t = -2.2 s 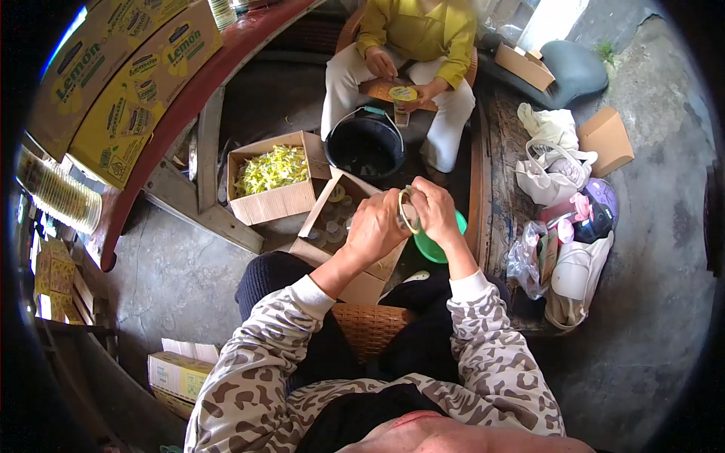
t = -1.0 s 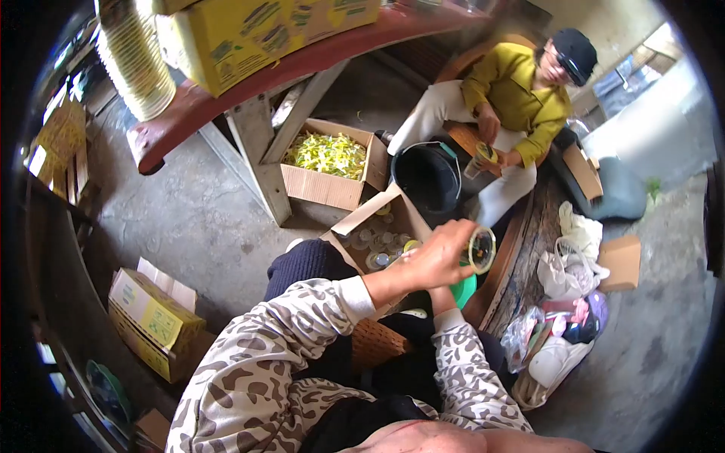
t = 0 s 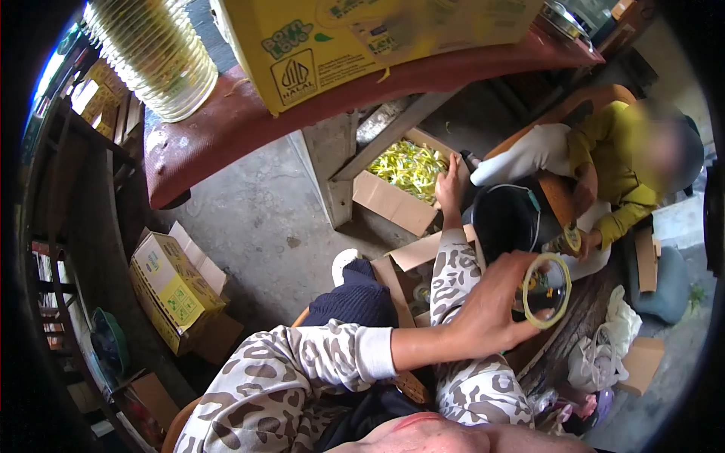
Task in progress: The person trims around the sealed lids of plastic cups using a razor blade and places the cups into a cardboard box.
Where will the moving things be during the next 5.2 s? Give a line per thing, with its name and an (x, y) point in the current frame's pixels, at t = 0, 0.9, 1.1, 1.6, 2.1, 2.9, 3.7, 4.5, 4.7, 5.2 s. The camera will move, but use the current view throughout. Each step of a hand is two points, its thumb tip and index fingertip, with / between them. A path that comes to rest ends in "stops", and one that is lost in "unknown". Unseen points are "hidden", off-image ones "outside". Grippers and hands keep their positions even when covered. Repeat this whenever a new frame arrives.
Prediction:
clear plastic cup with yellow rim: (543, 291) (540, 341) (534, 344) (530, 338) (531, 336) (536, 341) (527, 335) (526, 350) (526, 352) (524, 343)
left hand: (546, 317)/(543, 260) (534, 358)/(551, 324) (527, 360)/(546, 329) (525, 355)/(540, 327) (526, 354)/(539, 324) (530, 362)/(545, 327) (519, 354)/(536, 324) (517, 364)/(536, 340) (514, 368)/(535, 344) (515, 363)/(534, 332)
right hand: (436, 163)/(440, 147) (531, 351)/(539, 338) (540, 357)/(546, 346) (538, 351)/(542, 345) (548, 378)/(550, 378) (560, 368)/(562, 367) (544, 364)/(551, 364) (525, 370)/(533, 364) (531, 366)/(537, 362) (538, 372)/(545, 370)

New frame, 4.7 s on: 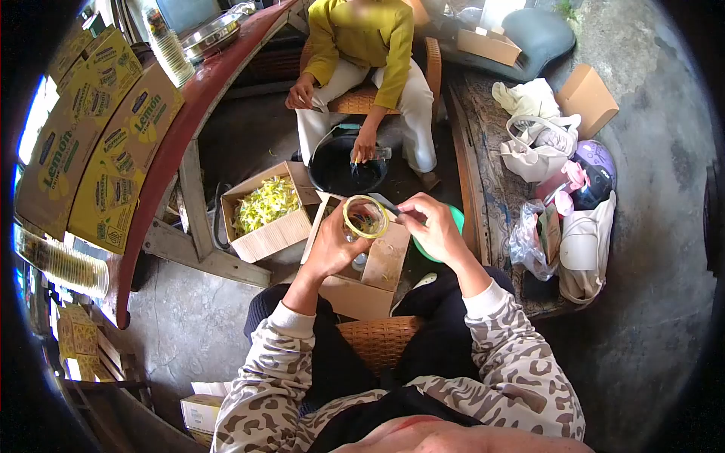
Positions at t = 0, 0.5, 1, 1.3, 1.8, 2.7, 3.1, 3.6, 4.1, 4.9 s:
clear plastic cup with yellow rim: (365, 217) (357, 215) (358, 229) (358, 229) (357, 223) (358, 224) (338, 211) (328, 170) (340, 157) (349, 143)
razor blade: (385, 204) (380, 211) (372, 218) (371, 216) (389, 195) (384, 198) (384, 200) hidden hidden hidden
left hand: (373, 236)/(367, 205) (372, 232)/(356, 201) (372, 243)/(366, 218) (374, 240)/(369, 213) (375, 241)/(363, 205) (378, 225)/(366, 206) (349, 189)/(346, 190) (334, 175)/(313, 169) (339, 166)/(330, 151) (354, 155)/(337, 134)
right hand: (402, 219)/(402, 211) (404, 215)/(399, 209) (396, 223)/(392, 218) (397, 222)/(392, 216) (412, 206)/(411, 202) (405, 209)/(405, 204) (404, 210)/(405, 205) (391, 230)/(392, 227) (394, 229)/(395, 227) (399, 224)/(399, 222)

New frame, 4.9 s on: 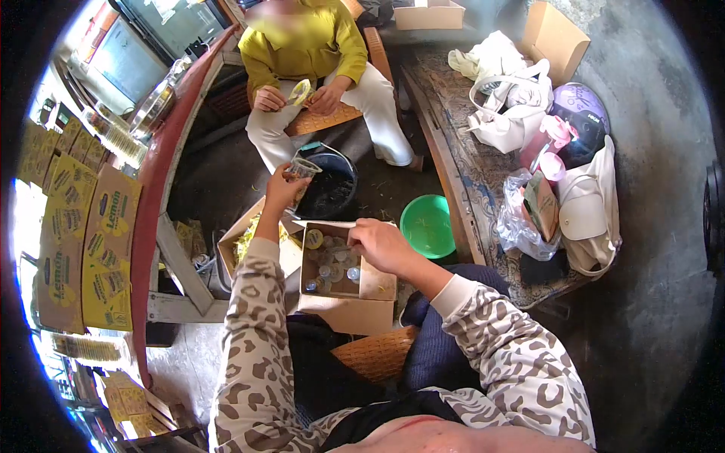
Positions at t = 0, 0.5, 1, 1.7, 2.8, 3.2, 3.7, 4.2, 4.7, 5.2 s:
clear plastic cup with yellow rim: (301, 171) (309, 239) (306, 248) (298, 254) (298, 251) (302, 253) (301, 252) (302, 254) (329, 254) (320, 248)
razor blade: hidden (347, 221) (337, 220) (336, 219) (322, 235) (323, 234) (323, 236) (329, 226) (335, 220) (337, 225)
left hand: (308, 182)/(288, 164) (321, 253)/(291, 216) (326, 262)/(284, 230) (316, 264)/(277, 235) (320, 261)/(278, 233) (330, 269)/(287, 232) (331, 266)/(283, 231) (320, 269)/(281, 234) (349, 268)/(314, 236) (337, 260)/(305, 230)
right hand: (357, 247)/(357, 245) (363, 225)/(363, 222) (354, 226)/(355, 222) (350, 225)/(352, 221) (341, 245)/(336, 240) (341, 245)/(337, 241) (341, 245)/(338, 240) (347, 239)/(347, 235) (353, 230)/(354, 225) (355, 235)/(355, 230)

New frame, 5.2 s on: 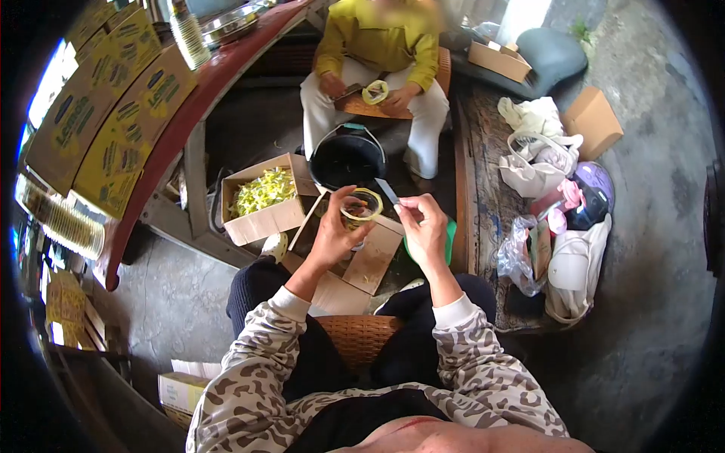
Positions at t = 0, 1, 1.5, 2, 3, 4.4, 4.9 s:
clear plastic cup with yellow rim: (360, 208) (356, 199) (356, 199) (355, 199) (363, 215) (355, 197) (347, 194)
razor blade: (389, 193) (384, 195) (379, 197) (383, 194) (385, 195) (370, 205) (368, 215)
left hand: (372, 225)/(353, 188) (369, 216)/(345, 175) (371, 217)/(349, 176) (372, 218)/(347, 175) (346, 192)/(359, 203) (339, 201)/(355, 205) (332, 198)/(348, 203)
right hand: (400, 207)/(403, 203) (395, 210)/(399, 205) (389, 211)/(391, 205) (392, 209)/(395, 203) (397, 210)/(398, 206) (382, 219)/(379, 215) (380, 222)/(377, 216)

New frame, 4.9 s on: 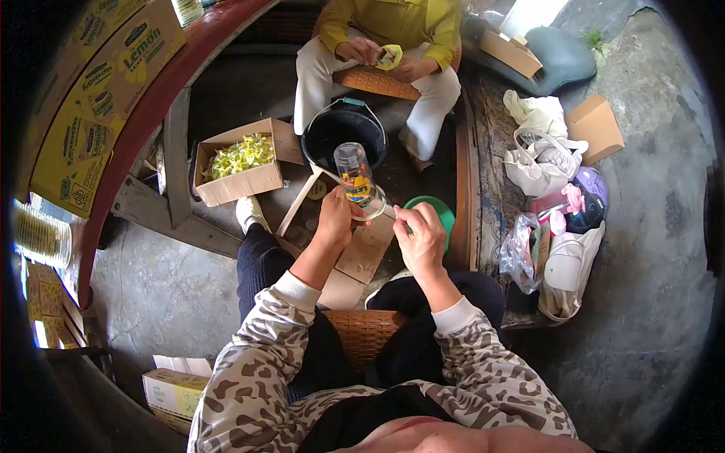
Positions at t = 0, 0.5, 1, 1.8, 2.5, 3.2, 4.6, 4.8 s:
clear plastic cup with yellow rim: (358, 181) (360, 185) (374, 202) (399, 199) (383, 197) (388, 204) (391, 209) (394, 212)
razor blade: (387, 210) (390, 211) (401, 191) (415, 185) (407, 189) (400, 189) (405, 190) (406, 185)
left hand: (340, 185)/(358, 192) (346, 182)/(365, 189) (358, 180)/(370, 191) (391, 205)/(389, 201) (397, 215)/(378, 174) (397, 219)/(380, 184) (400, 227)/(386, 189) (405, 234)/(391, 188)
right hand: (399, 218)/(399, 213) (402, 219)/(402, 213) (412, 208)/(414, 202) (419, 204)/(423, 198) (416, 208)/(420, 203) (412, 209)/(417, 209) (414, 209)/(416, 205) (415, 206)/(418, 203)

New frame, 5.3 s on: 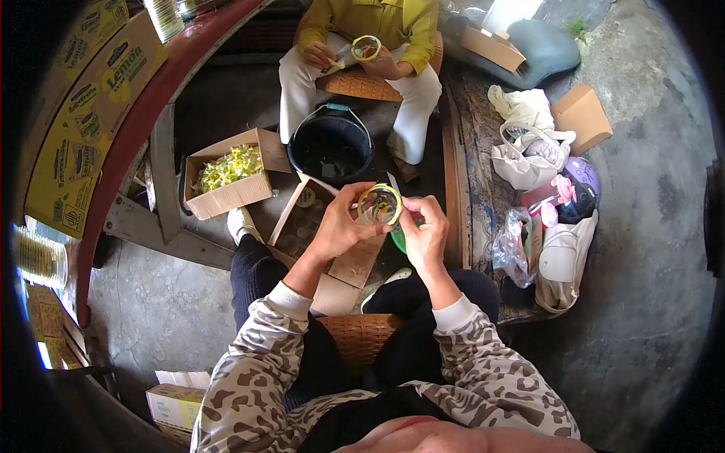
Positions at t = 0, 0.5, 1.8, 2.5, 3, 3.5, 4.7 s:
clear plastic cup with yellow rim: (378, 205) (378, 203) (385, 209) (350, 185) (347, 179) (347, 177) (365, 196)
razor blade: (393, 185) (393, 185) (405, 183) (388, 194) (379, 200) (376, 201) (392, 188)
left hand: (388, 231)/(372, 184) (387, 228)/(372, 183) (358, 191)/(366, 197) (330, 186)/(352, 185) (327, 186)/(349, 183) (329, 190)/(349, 186) (348, 187)/(366, 187)
right hand: (402, 207)/(404, 203) (401, 208)/(403, 203) (408, 205)/(412, 200) (401, 210)/(402, 205) (395, 216)/(393, 209) (389, 220)/(389, 213) (396, 209)/(397, 203)

